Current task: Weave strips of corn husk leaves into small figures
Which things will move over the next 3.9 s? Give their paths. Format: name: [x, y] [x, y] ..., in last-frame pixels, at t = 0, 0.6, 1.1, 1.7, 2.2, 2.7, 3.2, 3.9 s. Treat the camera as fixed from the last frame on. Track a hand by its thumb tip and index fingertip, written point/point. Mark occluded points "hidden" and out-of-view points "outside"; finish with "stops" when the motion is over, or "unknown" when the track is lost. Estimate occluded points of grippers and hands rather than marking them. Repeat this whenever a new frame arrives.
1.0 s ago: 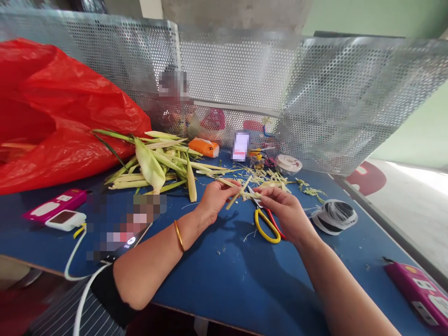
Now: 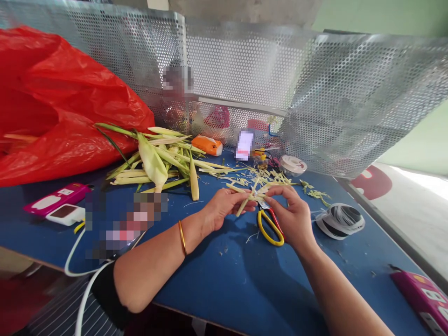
corn husk strip figure: [251, 196] [255, 198] [257, 201] [251, 196] [254, 199] [258, 202] [257, 199] [257, 205]
left hand: [255, 194]/[255, 195] [262, 197]/[262, 196] [262, 202]/[263, 199] [256, 196]/[259, 195] [258, 204]/[262, 203] [258, 203]/[259, 205] [264, 201]/[259, 203] [263, 202]/[257, 202]
right hand: [265, 197]/[266, 199] [260, 200]/[259, 203] [260, 200]/[261, 203] [259, 203]/[251, 201] [260, 200]/[258, 205] [259, 200]/[264, 205] stops

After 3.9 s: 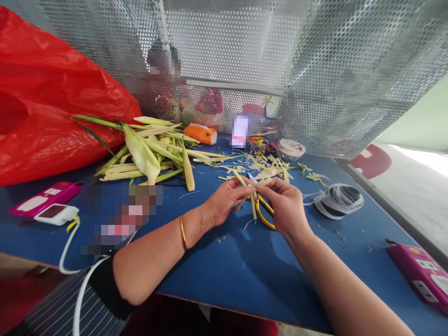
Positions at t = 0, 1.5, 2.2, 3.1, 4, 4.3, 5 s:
corn husk strip figure: [251, 191] [250, 189] [245, 191] [245, 199] [240, 190] stops
spool of white thread: [339, 201] [339, 201] [339, 201] [339, 201] [339, 201] [339, 201] [330, 199]
left hand: [258, 188]/[252, 188] [256, 188]/[249, 189] [251, 188]/[248, 190] [254, 192]/[250, 197] [249, 187]/[246, 188] stops
right hand: [255, 186]/[262, 190] [254, 186]/[261, 188] [254, 189]/[255, 170] [254, 191]/[252, 194] [298, 185]/[293, 189] [298, 193]/[292, 194] [324, 187]/[346, 192]

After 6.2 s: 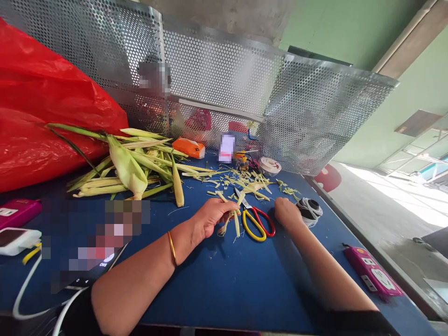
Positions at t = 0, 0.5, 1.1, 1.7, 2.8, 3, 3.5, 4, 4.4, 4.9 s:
corn husk strip figure: [234, 210] [238, 214] [245, 228] [239, 235] [224, 203] stops
yellow and red scissors: [254, 217] [254, 217] [254, 217] [254, 217] [259, 222] [286, 248] [282, 242] [279, 236] [275, 240] [274, 243]
piece of white thread: hidden [279, 210] [266, 227] [255, 227] [236, 237] [237, 236] [237, 237] [236, 237] [238, 237] [234, 237]
left hand: [241, 206]/[239, 209] [244, 211]/[242, 213] [253, 225]/[255, 229] [246, 230]/[247, 233] [230, 197]/[230, 200] [230, 197]/[231, 200] [232, 198]/[231, 200] [231, 199]/[232, 201] [231, 197]/[231, 199] [230, 195]/[231, 199]
right hand: [281, 207]/[277, 207] [284, 211]/[282, 214] [247, 250]/[245, 257] [234, 270]/[234, 276] [266, 234]/[261, 216] [277, 254]/[271, 238] unknown

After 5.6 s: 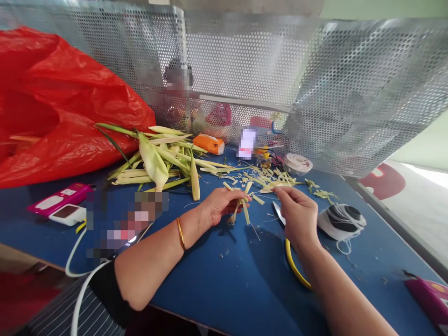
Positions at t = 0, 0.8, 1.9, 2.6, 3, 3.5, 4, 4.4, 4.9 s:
corn husk strip figure: [242, 200] [247, 202] [253, 210] [244, 202] [252, 213] [253, 213] [244, 199] [253, 212] [258, 207]
piece of white thread: [255, 231] [256, 232] [261, 232] [253, 228] [258, 233] [259, 233] [251, 222] [257, 232] [259, 231]
left hand: [250, 195]/[248, 198] [253, 198]/[249, 198] [264, 209]/[259, 210] [250, 203]/[251, 203] [265, 215]/[259, 215] [266, 211]/[260, 211] [251, 197]/[249, 195] [263, 218]/[257, 211] [268, 210]/[259, 204]
right hand: [275, 187]/[271, 190] [266, 191]/[264, 195] [253, 202]/[261, 209] [253, 209]/[247, 215] [259, 200]/[259, 207] [263, 198]/[260, 203] [259, 201]/[258, 207] [258, 202]/[259, 208] [256, 206]/[261, 212]

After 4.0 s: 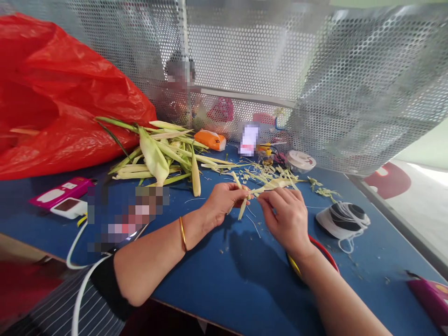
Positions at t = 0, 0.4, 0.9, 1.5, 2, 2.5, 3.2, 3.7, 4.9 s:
corn husk strip figure: [245, 195] [254, 209] [260, 204] [245, 192] [259, 214] [243, 189] [251, 192] [258, 210] [252, 201]
piece of white thread: [252, 218] [258, 229] [259, 228] [252, 220] [261, 231] [253, 224] [254, 222] [259, 230] [255, 224]
left hand: [253, 193]/[250, 192] [264, 215]/[258, 208] [269, 207]/[261, 201] [251, 196]/[248, 194] [268, 220]/[263, 214] [249, 194]/[247, 190] [253, 200]/[252, 200] [267, 215]/[263, 211] [252, 204]/[250, 205]
right hand: [261, 197]/[259, 204] [259, 199]/[260, 205] [257, 203]/[262, 209] [257, 199]/[252, 205] [262, 195]/[265, 203] [252, 206]/[252, 214] [258, 198]/[259, 206] [257, 200]/[261, 207] [257, 197]/[258, 204]

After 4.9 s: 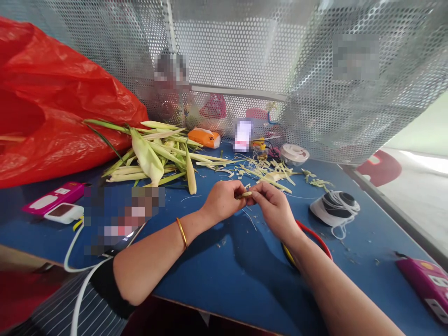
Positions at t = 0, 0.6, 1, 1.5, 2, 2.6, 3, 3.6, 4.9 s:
corn husk strip figure: [246, 195] [242, 223] [232, 227] [230, 226] [230, 223] [230, 227] [230, 227] [231, 224] [231, 223]
left hand: [247, 198]/[244, 200] [232, 228]/[235, 228] [219, 220]/[228, 215] [221, 218]/[217, 226] [224, 224]/[223, 228] [221, 217]/[222, 220] [223, 216]/[219, 223] [234, 211]/[236, 212] [237, 207]/[232, 209]
right hand: [250, 191]/[251, 198] [241, 212]/[241, 218] [239, 218]/[237, 225] [237, 217]/[237, 225] [238, 217]/[238, 224] [235, 219]/[238, 227] [235, 218]/[240, 226] [235, 212]/[237, 219] [238, 206]/[241, 212]

